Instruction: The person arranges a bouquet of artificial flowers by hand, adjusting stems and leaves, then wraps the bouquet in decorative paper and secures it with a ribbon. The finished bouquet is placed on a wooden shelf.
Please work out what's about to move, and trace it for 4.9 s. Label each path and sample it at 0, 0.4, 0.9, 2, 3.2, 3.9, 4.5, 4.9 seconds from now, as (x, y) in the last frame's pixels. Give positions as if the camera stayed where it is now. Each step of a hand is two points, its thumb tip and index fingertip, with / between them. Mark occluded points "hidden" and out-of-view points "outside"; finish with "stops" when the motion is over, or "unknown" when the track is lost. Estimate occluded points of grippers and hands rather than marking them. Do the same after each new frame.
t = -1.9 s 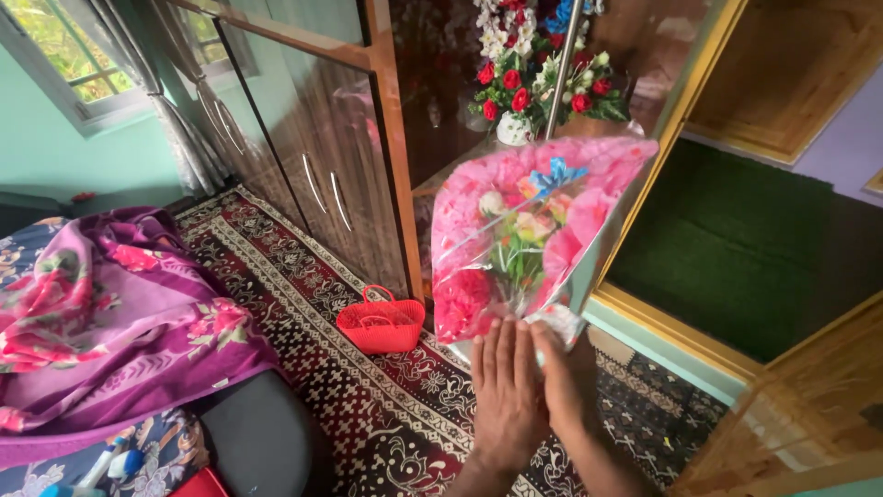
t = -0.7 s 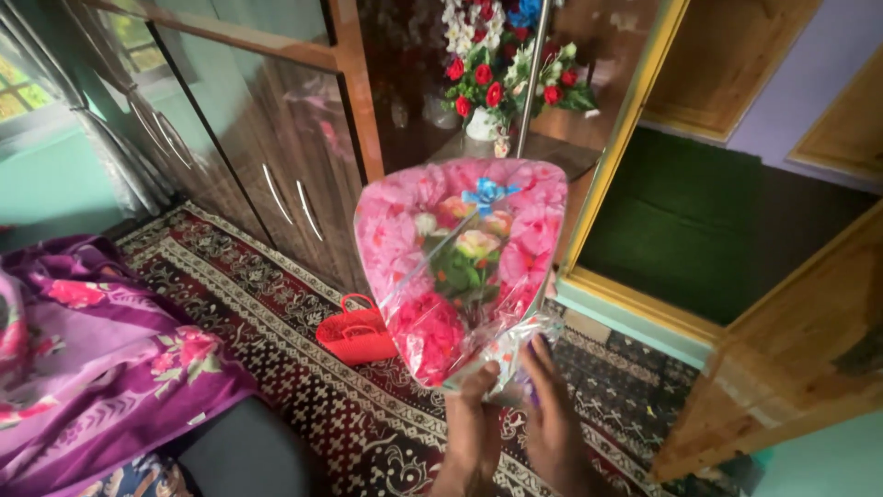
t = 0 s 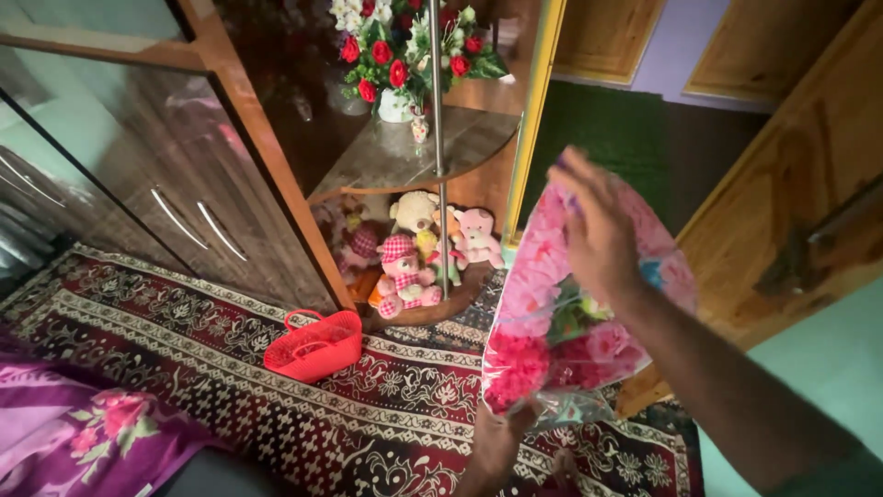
pink plastic-wrapped flower bouquet: (579, 304) (583, 182) (609, 87) (491, 50) (469, 43) (472, 37) (468, 47) (465, 38)
small purple cloth: (568, 193) (692, 225) hidden hidden hidden hidden hidden hidden
left hand: (531, 398)/(534, 400) (541, 286)/(556, 293) (569, 186)/(578, 184) (478, 158)/(473, 149) (427, 174)/(433, 165) (454, 178)/(447, 180) (432, 192)/(431, 198) (461, 173)/(459, 178)
right hand: (570, 210)/(549, 174) (694, 208)/(685, 199) (617, 178)/(619, 176) (515, 95)/(520, 77) (501, 91)/(488, 103) (491, 101)/(502, 71) (497, 97)/(493, 89) (498, 111)/(506, 80)

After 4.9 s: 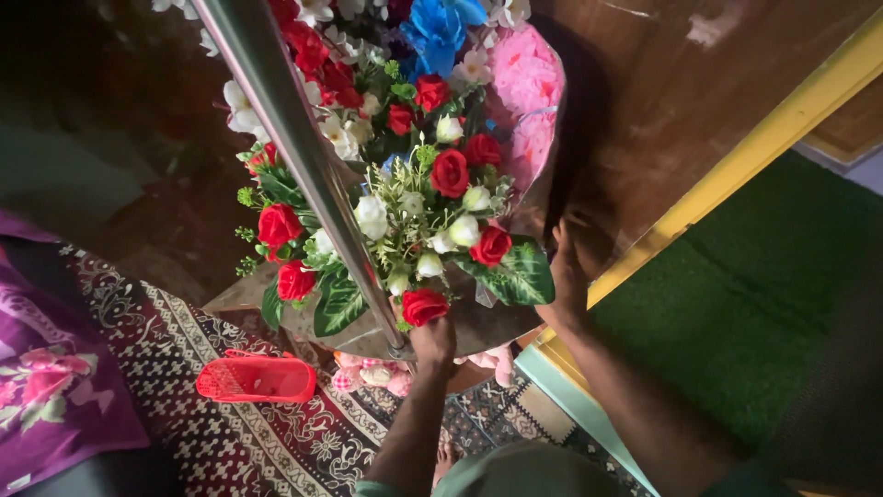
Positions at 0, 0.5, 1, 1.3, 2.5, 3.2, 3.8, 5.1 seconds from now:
pink plastic-wrapped flower bouquet: (526, 121) (551, 109) stops
small purple cloth: hidden (508, 379) outside outside outside hidden outside outside
left hand: (445, 302)/(446, 300) (471, 382)/(465, 359) outside outside outside unknown
right hand: (527, 260)/(567, 215) (503, 342)/(509, 339) outside/(276, 487) outside outside unknown

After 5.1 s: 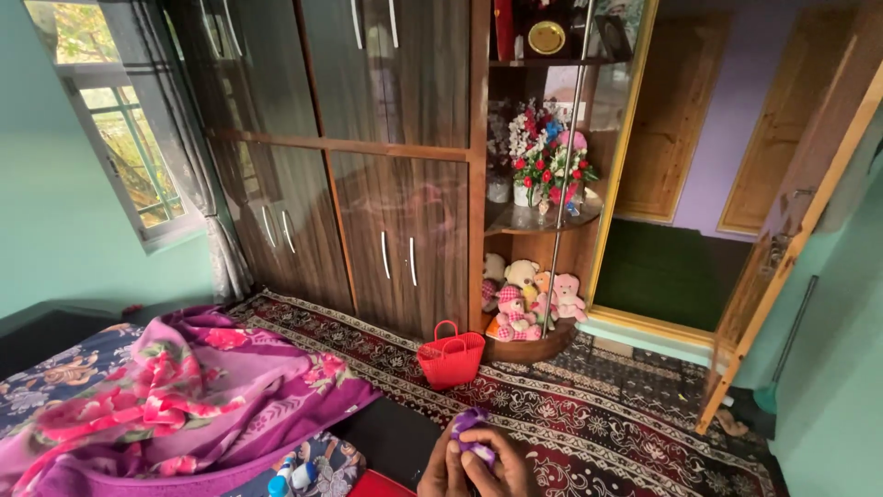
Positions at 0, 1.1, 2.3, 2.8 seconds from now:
small purple cloth: (472, 432) (463, 466) (440, 484) outside
left hand: (451, 442)/(458, 419) (445, 481)/(449, 452) outside/(421, 478) outside
right hand: (467, 456)/(461, 442) (464, 492)/(451, 477) outside/(433, 494) outside

